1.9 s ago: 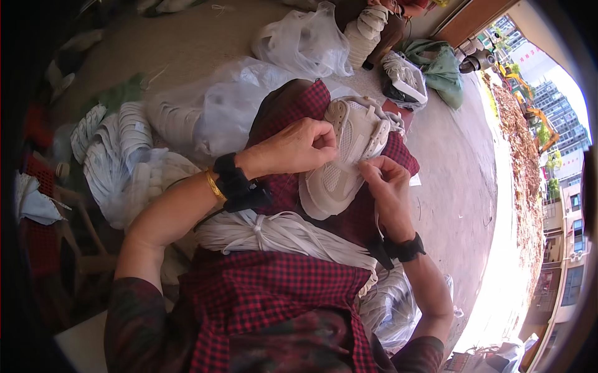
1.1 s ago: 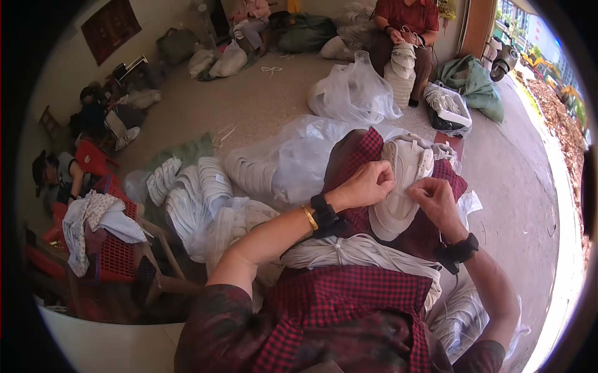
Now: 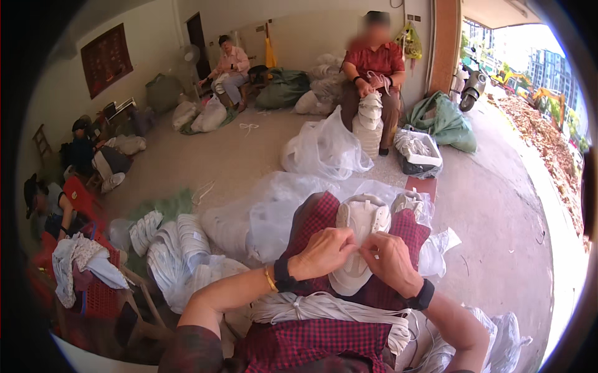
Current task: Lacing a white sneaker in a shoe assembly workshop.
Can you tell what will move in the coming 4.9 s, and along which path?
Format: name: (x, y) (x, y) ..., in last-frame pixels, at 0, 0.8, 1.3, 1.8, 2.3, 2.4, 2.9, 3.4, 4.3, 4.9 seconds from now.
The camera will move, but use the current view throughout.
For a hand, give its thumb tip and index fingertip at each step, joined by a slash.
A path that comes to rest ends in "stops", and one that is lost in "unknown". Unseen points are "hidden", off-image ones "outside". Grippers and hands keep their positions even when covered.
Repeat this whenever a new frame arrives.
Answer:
flat white shoelace: (359, 248) (278, 229) (356, 240) (356, 241) (323, 234) (325, 235) (367, 243) (357, 244) (326, 248) (365, 253)
left hand: (353, 246)/(348, 243) (120, 184)/(115, 187) (351, 234)/(344, 225) (351, 243)/(343, 241) (282, 228)/(278, 224) (298, 223)/(296, 213) (342, 248)/(351, 234) (337, 248)/(343, 236) (142, 178)/(146, 169) (156, 181)/(158, 174)
right hand: (365, 251)/(369, 250) (365, 243)/(371, 241) (363, 243)/(374, 238) (365, 241)/(376, 235) (367, 240)/(378, 234) (369, 243)/(380, 235) (376, 252)/(383, 248) (375, 258)/(381, 256) (505, 289)/(506, 291) (513, 284)/(501, 284)

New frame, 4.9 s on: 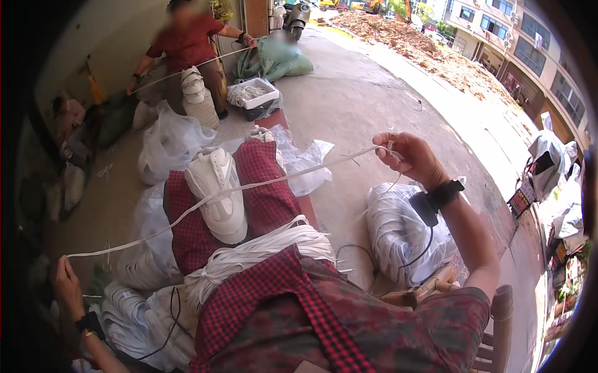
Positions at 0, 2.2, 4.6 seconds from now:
left hand: (65, 262)/(63, 256) (202, 206)/(158, 154) outside
right hand: (388, 140)/(374, 146) (307, 76)/(299, 63) (467, 272)/(472, 272)

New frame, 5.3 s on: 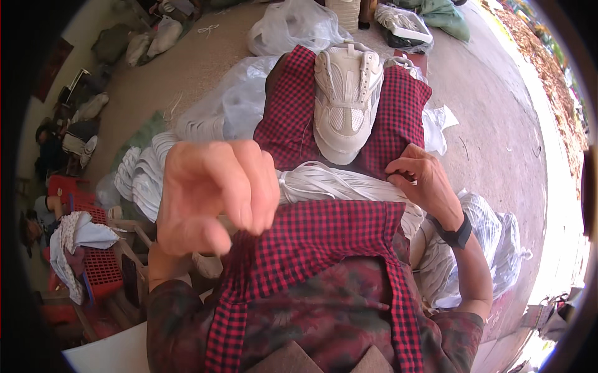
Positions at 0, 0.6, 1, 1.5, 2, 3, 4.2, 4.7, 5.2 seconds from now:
flat white shoelace: (385, 183) (368, 167) (435, 119) (350, 61) (412, 168) (351, 138) (360, 104) (355, 105) (358, 108)
left hand: (214, 266)/(240, 223) (351, 157)/(350, 149) (351, 129)/(346, 151) (82, 54)/(86, 69) (407, 162)/(402, 168) (353, 144)/(345, 143) (342, 100)/(340, 102) stops
right hand: (395, 181)/(392, 171) (402, 165)/(403, 169) (522, 120)/(520, 121) (506, 162)/(506, 166) (440, 104)/(403, 105) (365, 140)/(354, 132) (373, 104)/(377, 104) (369, 102)/(372, 98) (367, 109)/(379, 108)

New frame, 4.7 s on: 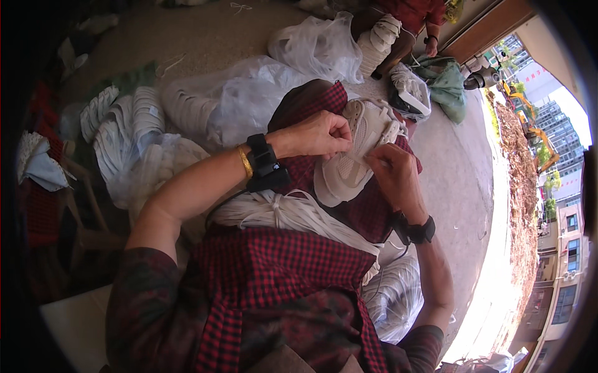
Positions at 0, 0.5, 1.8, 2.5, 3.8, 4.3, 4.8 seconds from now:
white sneaker: (355, 152) (356, 155) (358, 154) (370, 163) (360, 155) stops
flat white shoelace: (357, 158) (357, 161) (272, 92) (377, 151) (391, 168) (327, 141) (431, 204)
left hand: (351, 148)/(346, 148) (349, 150)/(343, 149) (173, 50)/(172, 51) (363, 157)/(367, 148) (114, 11)/(119, 2) unknown
right hand: (371, 161)/(374, 158) (366, 165)/(375, 167) (374, 160)/(376, 160) (386, 162)/(386, 157) (502, 289)/(504, 286) (520, 325)/(520, 325) (505, 308)/(509, 305)

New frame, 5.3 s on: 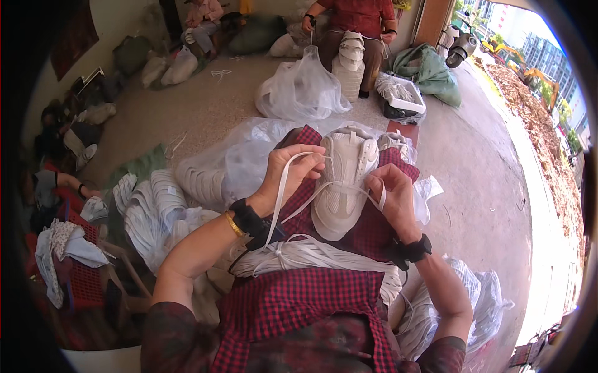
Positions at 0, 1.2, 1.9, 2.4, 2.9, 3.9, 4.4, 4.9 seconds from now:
flat white shoelace: (338, 184) (338, 185) (327, 219) (329, 207) (318, 204) (314, 203) (312, 205) (330, 192)
left hand: (319, 155)/(324, 151) (327, 183)/(325, 179) (334, 186)/(343, 168) (326, 182)/(337, 174) (330, 184)/(330, 177) (327, 177)/(320, 168) (330, 152)/(323, 153) (333, 142)/(339, 145)
right hand: (369, 177)/(370, 180) (360, 185)/(364, 184) (363, 191)/(360, 172) (372, 189)/(364, 177) (361, 196)/(360, 186) (345, 195)/(343, 175) (342, 199)/(342, 180) (356, 187)/(356, 179)

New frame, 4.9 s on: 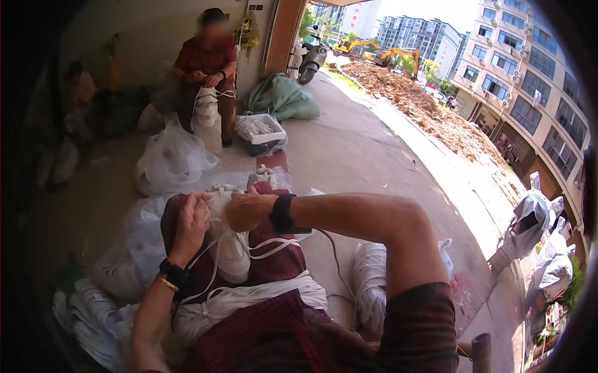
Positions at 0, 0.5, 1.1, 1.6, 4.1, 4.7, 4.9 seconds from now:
flat white shoelace: (221, 244) (223, 243) (236, 231) (228, 184) (207, 149) (219, 204) (215, 204)
left hand: (203, 201)/(209, 201) (207, 207)/(211, 206) (227, 203)/(229, 202) (235, 219)/(240, 214) unknown
right hand: (240, 230)/(238, 223) (235, 228)/(240, 217) (262, 122)/(258, 128) (228, 157)/(224, 167) (211, 151)/(209, 165) (217, 183)/(212, 177) (211, 177)/(209, 181)

